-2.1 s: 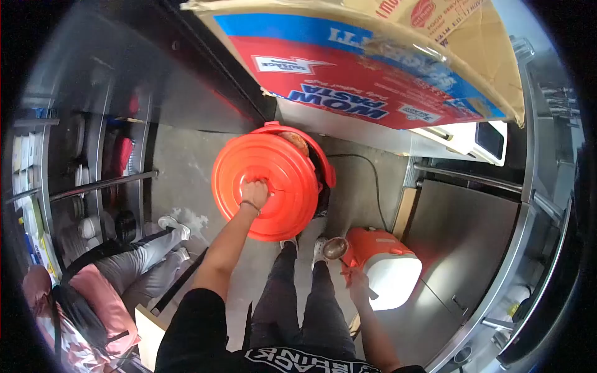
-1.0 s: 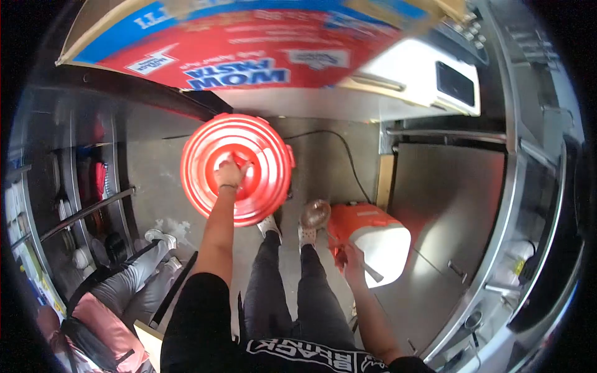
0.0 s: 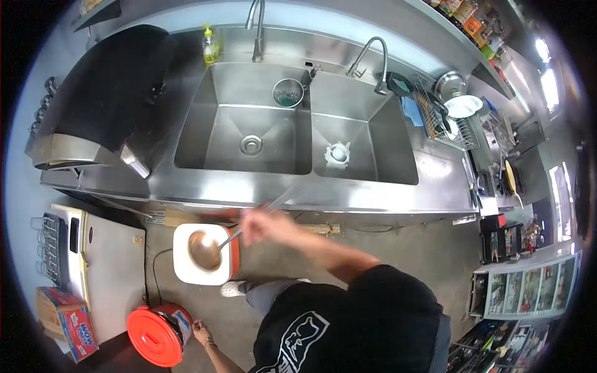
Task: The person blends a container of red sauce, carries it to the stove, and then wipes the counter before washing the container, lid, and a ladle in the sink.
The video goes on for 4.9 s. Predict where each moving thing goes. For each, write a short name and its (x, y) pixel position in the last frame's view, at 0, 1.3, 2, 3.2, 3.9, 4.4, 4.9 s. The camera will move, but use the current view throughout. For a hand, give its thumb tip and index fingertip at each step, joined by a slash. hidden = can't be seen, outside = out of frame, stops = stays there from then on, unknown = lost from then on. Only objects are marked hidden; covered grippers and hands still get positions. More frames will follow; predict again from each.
metal ladle: (207, 250) (321, 148) (321, 148) (321, 148) (321, 148) hidden hidden
left hand: (200, 321)/(199, 319) (348, 143)/(341, 141) (366, 125)/(362, 123) (368, 122)/(362, 120) (343, 221)/(340, 223) (377, 328)/(375, 328) (430, 314)/(428, 313)
right hand: (245, 210)/(248, 233) (362, 89)/(367, 84) (349, 91)/(355, 78) (350, 113)/(345, 108) (338, 104)/(336, 95) (309, 230)/(300, 222) (354, 348)/(350, 344)

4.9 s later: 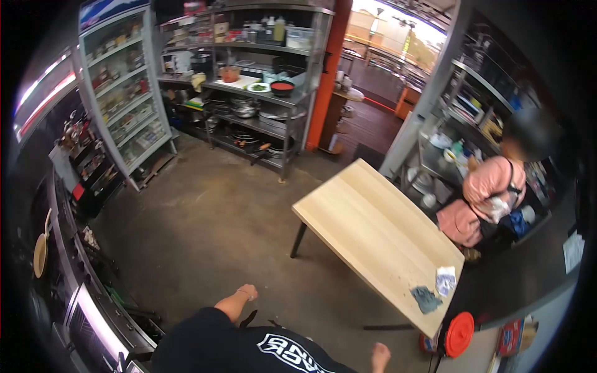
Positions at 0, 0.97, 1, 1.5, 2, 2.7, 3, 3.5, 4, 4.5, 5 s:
pale yellow cloth: (198, 80) (198, 80) (198, 80) (198, 80) (198, 80) (203, 77) (203, 74) (217, 52) (244, 62) stops
left hand: (258, 296)/(255, 295) (177, 248)/(178, 251) (177, 250)/(177, 254) (169, 152)/(168, 157) (189, 98)/(189, 98) (197, 76)/(198, 76) (197, 77)/(200, 76) (209, 73)/(211, 74) (223, 70)/(223, 73) (216, 71)/(217, 75) (214, 71)/(216, 73)
right hand: (376, 347)/(374, 349) (234, 189)/(234, 191) (234, 188)/(235, 190) (231, 161)/(232, 163) (204, 108)/(203, 109) (199, 75)/(204, 74) (202, 73)/(206, 73) (215, 56)/(220, 55) (250, 67)/(255, 68) (248, 63)/(250, 68) (246, 57)/(247, 58)

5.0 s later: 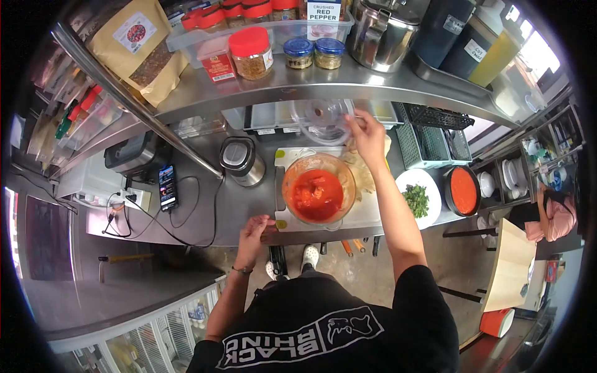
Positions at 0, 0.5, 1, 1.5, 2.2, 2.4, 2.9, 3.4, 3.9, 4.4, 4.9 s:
pale yellow cloth: (364, 166) (364, 166) (364, 166) (364, 166) (364, 166) (364, 166) (365, 158) (357, 147) (293, 164) (361, 162) (366, 172)
clear chopper bowl of red sauce: (318, 191) (318, 191) (320, 191) (318, 188) (320, 189) (319, 189) (307, 190) (300, 192) (300, 192) (300, 192) (306, 187)
clear round plastic lid: (323, 118) (325, 184) (322, 186) (320, 183) (321, 185) (319, 185) (308, 188) stops
left hand: (264, 220)/(269, 218) (276, 185)/(278, 177) (293, 167)/(291, 161) (295, 187)/(287, 175) (307, 148)/(305, 150) (291, 156)/(291, 159) (262, 179)/(264, 177) (294, 163)/(289, 150) (246, 158)/(243, 145) (245, 173)/(215, 155) (252, 157)/(220, 140)
right hand: (350, 121)/(349, 119) (343, 224)/(337, 219) (354, 200)/(361, 185) (350, 180)/(354, 165) (343, 218)/(339, 221) (348, 211)/(340, 217) (356, 170)/(369, 152) (372, 175)/(373, 149) (312, 192)/(295, 173) (369, 166)/(366, 138) (323, 220)/(349, 186)

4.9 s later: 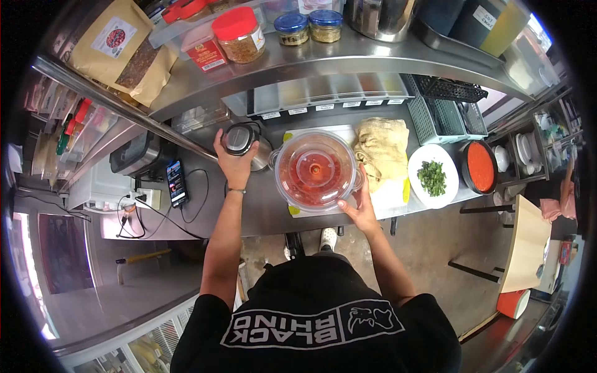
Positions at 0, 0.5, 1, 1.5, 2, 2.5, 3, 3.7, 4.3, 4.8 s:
clear chopper bowl of red sauce: (316, 172) (280, 169) (246, 177) (246, 179) (230, 185) (243, 182) (246, 185) stops
clear round plastic lid: (316, 169) (281, 167) (249, 172) (251, 173) (246, 177) stops
steel chopper motor unit: (244, 145) (205, 136) (196, 161) (216, 158) (225, 164) (220, 167) (223, 173) (226, 170) (227, 167) (226, 165)
left hand: (258, 144)/(222, 130) (225, 136)/(173, 125) (207, 159)/(157, 150) (229, 160)/(181, 143) (229, 181)/(198, 131) (204, 169)/(200, 168) (207, 169)/(211, 174) (211, 170)/(211, 167) stops
right hand: (337, 204)/(362, 166) (298, 201)/(320, 162) (267, 194)/(277, 158) (269, 192)/(283, 155) (281, 174)/(295, 127) (226, 177)/(188, 165) (210, 188)/(191, 167) stops

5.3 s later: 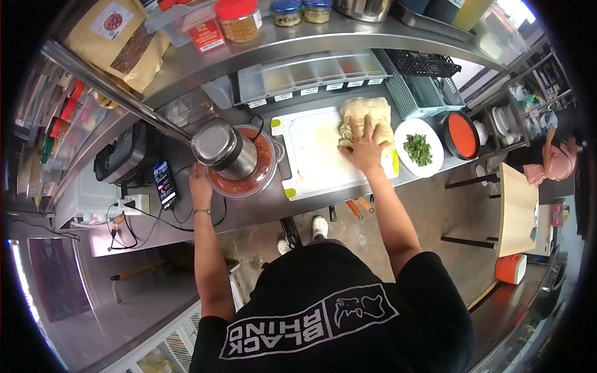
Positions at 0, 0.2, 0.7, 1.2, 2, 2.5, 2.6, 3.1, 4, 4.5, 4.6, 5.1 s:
pale yellow cloth: (365, 125) (359, 124) (312, 148) (302, 142) (320, 112) (311, 135) stops
right hand: (351, 136)/(356, 119) (348, 137)/(346, 122) (309, 160)/(301, 156) (300, 164)/(294, 155) (339, 111)/(336, 100) (306, 150)/(302, 139) (305, 150)/(298, 133) (224, 167)/(210, 154) (221, 162)/(211, 149) (223, 161)/(212, 144) stops

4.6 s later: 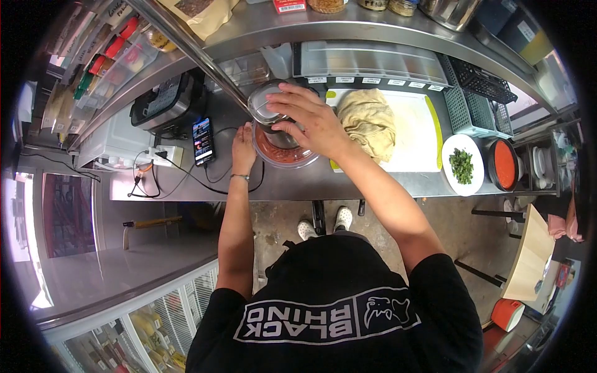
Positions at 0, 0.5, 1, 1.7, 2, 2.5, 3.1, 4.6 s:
clear chopper bowl of red sauce: (285, 144) (285, 144) (285, 145) (286, 144) (288, 143) (293, 132) (292, 134) (290, 154)
clear round plastic lid: (285, 139) (285, 139) (285, 139) (285, 139) (285, 139) (291, 129) (290, 130) (292, 151)
steel chopper motor unit: (274, 113) (274, 113) (274, 113) (277, 109) (280, 109) (340, 94) (363, 100) (207, 111)
left hand: (247, 125)/(247, 124) (248, 125)/(248, 124) (248, 125)/(249, 123) (247, 124)/(247, 126) (248, 126)/(244, 126) (245, 124)/(246, 128) (251, 129)/(241, 127) (216, 107)/(184, 112)
right hand: (279, 127)/(272, 108) (279, 127)/(272, 107) (279, 126)/(274, 108) (270, 137)/(286, 79) (268, 135)/(288, 77) (321, 108)/(367, 59) (350, 121)/(391, 67) (296, 155)/(285, 125)

